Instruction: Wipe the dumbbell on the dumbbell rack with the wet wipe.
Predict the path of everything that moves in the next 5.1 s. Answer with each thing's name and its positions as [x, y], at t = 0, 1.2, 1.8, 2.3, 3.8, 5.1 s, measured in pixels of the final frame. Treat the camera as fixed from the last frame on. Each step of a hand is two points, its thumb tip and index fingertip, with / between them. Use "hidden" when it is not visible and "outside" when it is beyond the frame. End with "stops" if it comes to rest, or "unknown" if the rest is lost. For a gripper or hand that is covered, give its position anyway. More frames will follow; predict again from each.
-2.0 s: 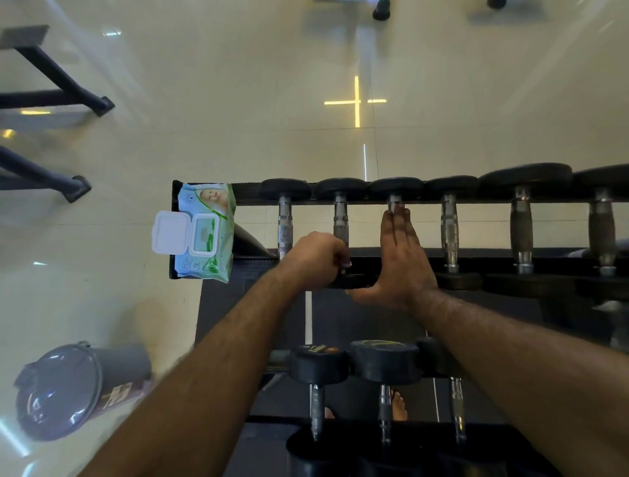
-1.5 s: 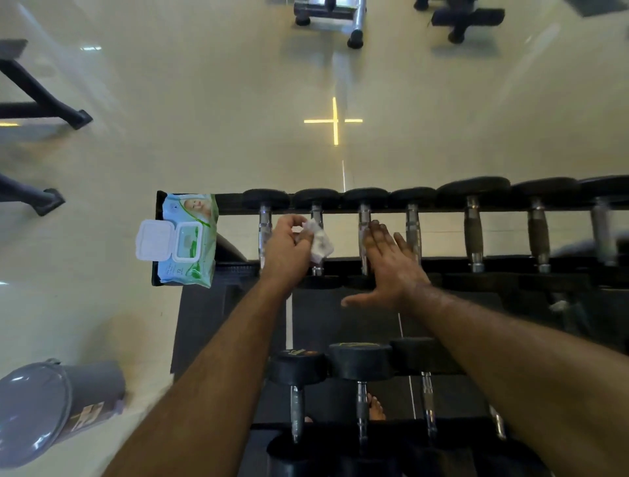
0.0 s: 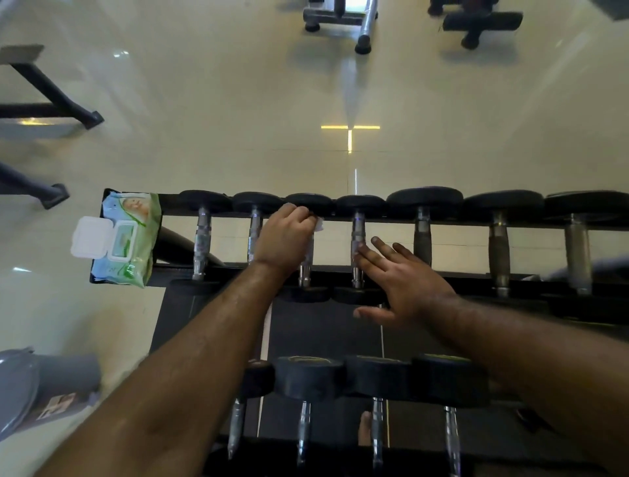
white wet wipe: [316, 224] [305, 277] [317, 266] [302, 277] [254, 237] [312, 271]
left hand: [303, 231]/[311, 221] [312, 270]/[308, 271] [305, 263]/[319, 264] [305, 276]/[303, 277] [250, 230]/[253, 230] [290, 267]/[319, 266]
right hand: [353, 309]/[354, 247] [354, 310]/[355, 249] [354, 312]/[356, 249] [353, 313]/[356, 249] [315, 287]/[340, 233] [343, 324]/[346, 251]

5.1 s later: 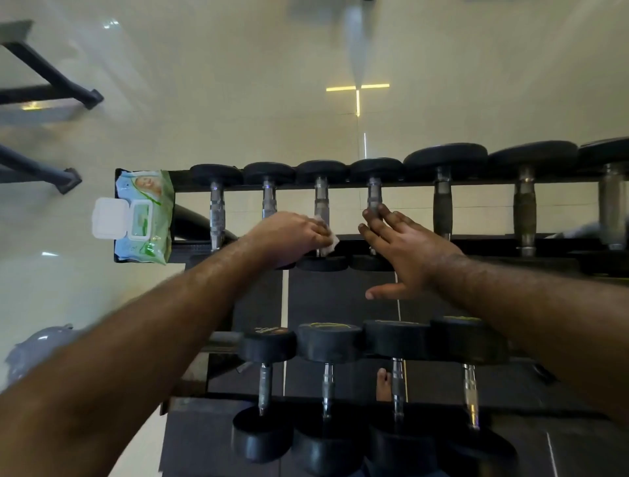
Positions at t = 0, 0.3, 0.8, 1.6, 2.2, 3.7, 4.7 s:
white wet wipe: [328, 240] [327, 224] [325, 195] [325, 229] [225, 236] [339, 192] [316, 229]
left hand: [306, 238]/[335, 235] [321, 230]/[338, 228] [319, 205]/[328, 200] [334, 225]/[328, 222] [218, 235]/[211, 225] [323, 208]/[335, 199] [308, 225]/[309, 219]
right hand: [363, 291]/[362, 218] [363, 290]/[362, 219] [362, 290]/[362, 218] [363, 294]/[362, 219] [301, 257]/[300, 244] [370, 305]/[356, 230] [369, 308]/[356, 231]

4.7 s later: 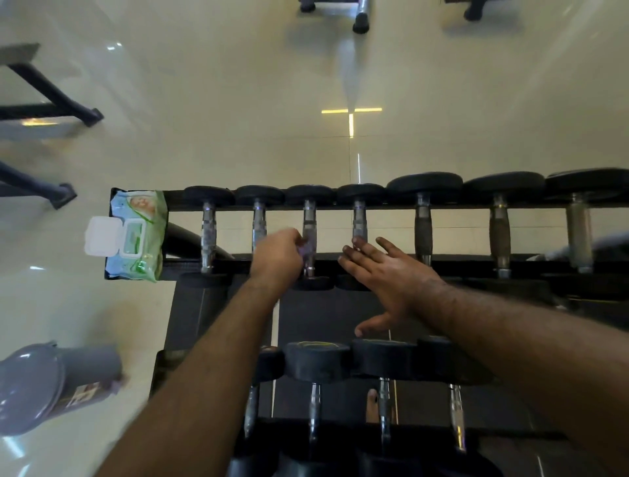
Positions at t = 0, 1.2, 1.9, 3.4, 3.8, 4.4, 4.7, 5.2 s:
white wet wipe: [304, 250] [296, 245] [312, 232] [375, 221] [373, 207] [376, 275] [353, 260] [369, 216]
left hand: [297, 246]/[297, 240] [288, 244]/[291, 233] [313, 232]/[313, 231] [361, 244]/[367, 228] [355, 221]/[362, 201] [362, 275]/[379, 272] [348, 258]/[352, 258] [354, 215]/[360, 214]
right hand: [353, 327]/[343, 252] [354, 329]/[348, 256] [392, 287]/[400, 225] [386, 258]/[434, 206] [376, 275]/[432, 206] stops

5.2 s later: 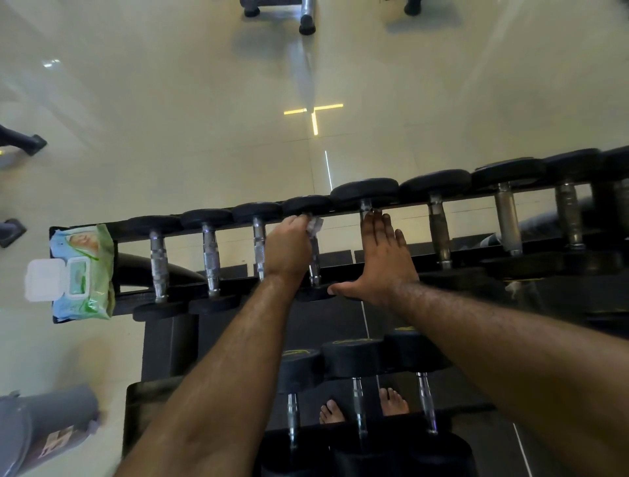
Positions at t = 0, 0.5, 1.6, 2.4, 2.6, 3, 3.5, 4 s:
white wet wipe: [314, 226] [289, 247] [252, 246] [313, 232] [319, 279] [320, 248] [309, 256] [338, 279]
left hand: [300, 228]/[306, 226] [280, 253]/[284, 245] [251, 258]/[248, 248] [316, 263]/[328, 244] [314, 276]/[329, 266] [310, 270]/[329, 251] [306, 265]/[311, 249] [326, 291]/[338, 281]
right hand: [326, 286]/[371, 210] [325, 287]/[356, 212] [302, 300]/[312, 270] [325, 288]/[357, 217] [325, 290]/[357, 216] [324, 292]/[356, 217] [323, 292]/[356, 219] [321, 297]/[355, 217]

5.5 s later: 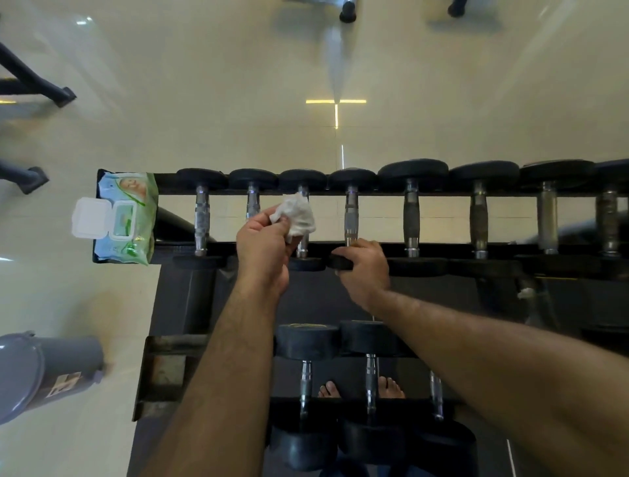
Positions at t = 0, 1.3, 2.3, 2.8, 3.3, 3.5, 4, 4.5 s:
white wet wipe: [295, 214] hidden hidden [362, 198] [360, 203] [368, 199] [389, 216] [404, 194]
left hand: [287, 220]/[287, 208] [361, 255]/[364, 249] [336, 248]/[343, 245] [350, 208]/[360, 196] [351, 199]/[362, 192] [359, 219]/[373, 204] [378, 215]/[382, 206] [401, 199]/[402, 195]
right hand: [339, 269]/[334, 254] [366, 260]/[422, 190] [364, 259]/[422, 190] [364, 259]/[421, 191] [365, 259]/[422, 191] [365, 258]/[420, 191] [418, 271]/[444, 200] [438, 268]/[477, 195]

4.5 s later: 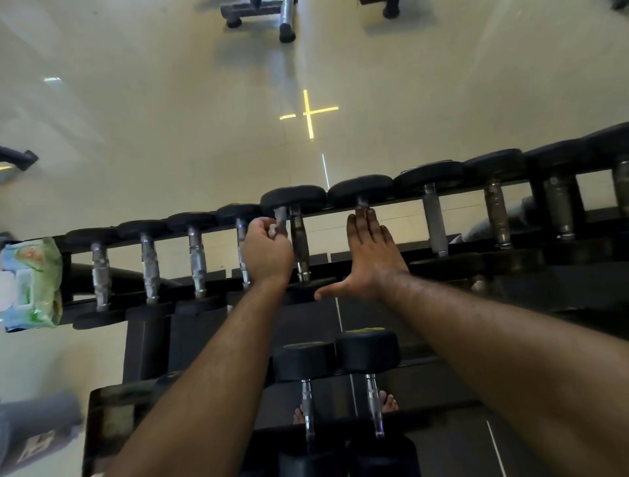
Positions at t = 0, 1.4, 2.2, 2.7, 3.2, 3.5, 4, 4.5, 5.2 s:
white wet wipe: [278, 222] [313, 270] [327, 270] [315, 247] [302, 224] [307, 271] [217, 256] [224, 254] [262, 231]
left hand: [274, 228]/[276, 224] [310, 271]/[316, 268] [318, 269]/[330, 265] [297, 276]/[303, 276] [298, 240]/[304, 227] [296, 275]/[309, 271] [212, 263]/[210, 251] [219, 253]/[221, 246] [265, 220]/[267, 226]
right hand: [313, 293]/[354, 211] [313, 295]/[351, 211] [311, 295]/[350, 212] [310, 295]/[350, 212] [311, 295]/[351, 213] [312, 294]/[351, 214] [281, 305]/[291, 278] [288, 306]/[286, 285] [301, 273]/[348, 211]

